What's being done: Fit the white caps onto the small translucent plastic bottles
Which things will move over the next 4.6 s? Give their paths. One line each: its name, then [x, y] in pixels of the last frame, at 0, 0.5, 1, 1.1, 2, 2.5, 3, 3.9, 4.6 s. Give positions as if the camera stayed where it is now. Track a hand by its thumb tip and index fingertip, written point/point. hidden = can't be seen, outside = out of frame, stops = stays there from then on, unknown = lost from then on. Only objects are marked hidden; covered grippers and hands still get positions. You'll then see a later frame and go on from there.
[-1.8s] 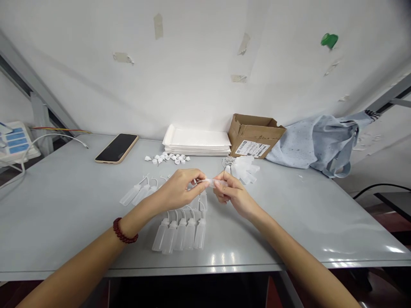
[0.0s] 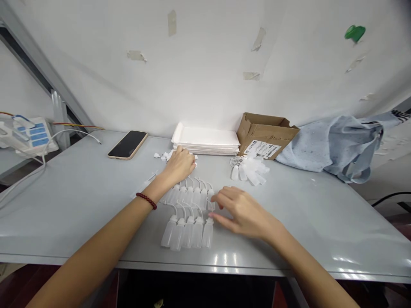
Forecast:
translucent bottle with bent nozzle: [208, 234] [207, 234] [215, 231] [222, 223] [229, 184] [228, 186] [228, 194] [226, 188] [226, 189]
small white cap: hidden hidden hidden hidden [217, 172] [220, 181] [220, 190] stops
left hand: [195, 163]/[193, 164] [197, 164]/[193, 164] [196, 165]/[194, 166] [196, 165]/[194, 166] [219, 171]/[215, 178] [225, 181]/[220, 187] [223, 190]/[217, 199] [223, 186]/[217, 197] [223, 187]/[214, 200]
right hand: [212, 213]/[215, 208] [201, 253]/[215, 229] [213, 249]/[219, 225] [221, 240]/[218, 211] [223, 185]/[224, 179] [222, 187]/[222, 185] [223, 194]/[221, 192] [224, 185]/[227, 185] [226, 182]/[227, 181]

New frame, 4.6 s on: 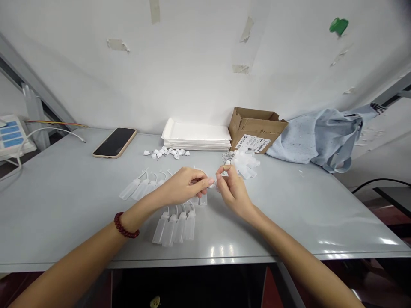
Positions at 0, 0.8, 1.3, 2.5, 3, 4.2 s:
translucent bottle with bent nozzle: [218, 184] [218, 184] [220, 185] [215, 176] [237, 161] [234, 161]
small white cap: [213, 184] [213, 183] [214, 181] [208, 174] hidden hidden
left hand: [214, 182]/[206, 195] [215, 179]/[206, 195] [214, 184]/[209, 191] [208, 170]/[203, 183] [170, 157]/[176, 152] [169, 162]/[175, 159]
right hand: [217, 177]/[218, 176] [219, 174]/[218, 174] [217, 175]/[218, 176] [214, 174]/[207, 179] [234, 163]/[230, 156] [236, 165]/[234, 161]

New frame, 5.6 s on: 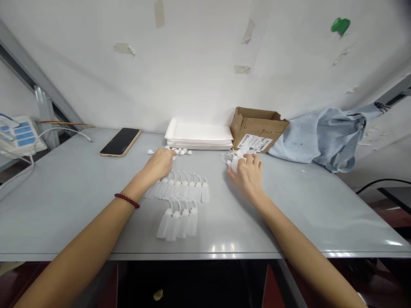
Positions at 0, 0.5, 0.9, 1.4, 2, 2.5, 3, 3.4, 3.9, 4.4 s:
translucent bottle with bent nozzle: [205, 193] [205, 193] [206, 193] [214, 179] [217, 175] [216, 176] stops
small white cap: hidden hidden hidden [192, 159] [207, 167] [210, 171] [208, 176] stops
left hand: [170, 158]/[175, 157] [175, 160]/[173, 164] [176, 161]/[175, 167] [192, 159]/[190, 159] [211, 169]/[213, 170] [213, 172]/[205, 181] [209, 176]/[208, 181] [211, 173]/[210, 177] [210, 177]/[210, 179] [211, 171]/[205, 183]
right hand: [233, 168]/[238, 166] [202, 205]/[205, 186] [202, 208]/[203, 183] [211, 188]/[211, 170] [215, 181]/[208, 165] [215, 180]/[208, 169] [211, 182]/[210, 175] stops

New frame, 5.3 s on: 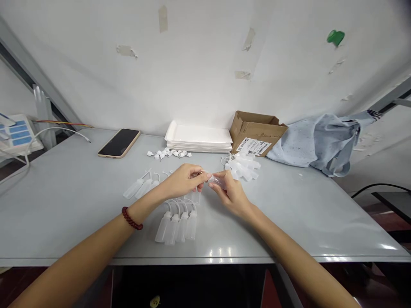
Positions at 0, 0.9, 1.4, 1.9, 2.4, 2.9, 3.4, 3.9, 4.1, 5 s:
translucent bottle with bent nozzle: [217, 182] [216, 181] [248, 157] [242, 163] hidden hidden hidden hidden hidden hidden
translucent bottle with bent nozzle: [191, 226] [191, 226] [191, 226] [191, 226] [191, 226] [191, 226] [192, 226] [206, 191] [210, 186] [213, 181]
small white cap: hidden hidden hidden [151, 153] [158, 154] [167, 153] [169, 154] [191, 172] [202, 171] [207, 175]
left hand: [212, 175]/[203, 187] [213, 179]/[204, 190] [180, 153]/[180, 157] [151, 152]/[152, 148] [158, 154]/[159, 156] [166, 151]/[167, 154] [169, 151]/[169, 154] [191, 164]/[189, 168] [200, 166]/[198, 170] [208, 170]/[207, 174]
right hand: [212, 184]/[213, 179] [212, 179]/[215, 183] [245, 157]/[245, 152] [238, 161]/[237, 157] [207, 195]/[206, 193] [183, 265]/[195, 217] [180, 252]/[197, 221] [201, 204]/[204, 177] [206, 196]/[205, 170] [210, 187]/[208, 172]

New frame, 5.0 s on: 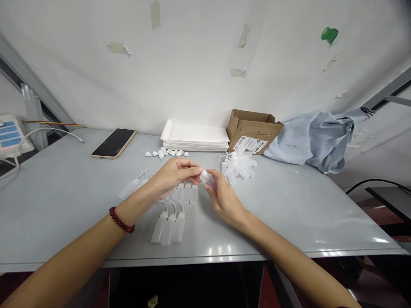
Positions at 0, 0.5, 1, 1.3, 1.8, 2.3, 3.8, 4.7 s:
translucent bottle with bent nozzle: [209, 180] [210, 183] [210, 183] [209, 183] [212, 182] [212, 184] [215, 188] [215, 188]
small white cap: [204, 175] [203, 177] [206, 176] [204, 178] [207, 178] [207, 181] [210, 184] [210, 184]
left hand: [204, 169]/[203, 173] [205, 178]/[204, 172] [205, 174]/[205, 173] [206, 178]/[206, 177] [207, 180]/[207, 178] [209, 183]/[206, 187] [211, 184]/[207, 191] [212, 185]/[211, 187]
right hand: [207, 187]/[205, 171] [206, 185]/[208, 178] [209, 183]/[207, 178] [208, 182]/[208, 180] [210, 177]/[210, 185] [211, 177]/[215, 185] [210, 175]/[216, 184] [210, 174]/[214, 185]

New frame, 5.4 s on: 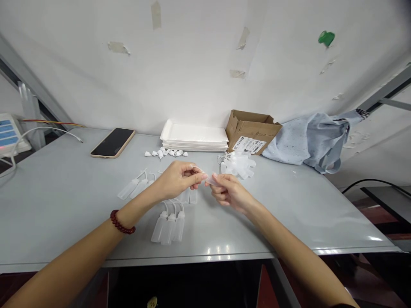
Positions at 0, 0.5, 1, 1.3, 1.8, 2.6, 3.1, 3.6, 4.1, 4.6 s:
translucent bottle with bent nozzle: [213, 181] [220, 168] [235, 158] [234, 159] [222, 159] [197, 161] stops
translucent bottle with bent nozzle: [193, 197] [193, 197] [193, 197] [193, 197] [193, 197] [196, 188] [203, 178] [202, 175] [205, 179] [209, 182]
small white cap: [207, 178] [214, 161] hidden hidden hidden hidden hidden hidden hidden hidden
small white cap: hidden hidden [148, 157] [151, 160] [164, 162] [179, 163] [199, 166] [198, 172] [201, 176] [205, 179]
left hand: [208, 177]/[204, 183] [162, 153]/[162, 151] [150, 160]/[152, 158] [151, 164]/[152, 164] [166, 164]/[164, 164] [183, 165]/[180, 162] [201, 165]/[199, 164] [200, 171]/[199, 171] [202, 174]/[201, 176] [206, 175]/[205, 177]
right hand: [213, 173]/[209, 188] [222, 164]/[215, 173] [238, 161]/[237, 154] [236, 162]/[236, 156] [207, 181]/[208, 168] [195, 199]/[197, 178] [203, 189]/[201, 163] [213, 186]/[197, 169] [217, 191]/[198, 172] [205, 184]/[204, 174]

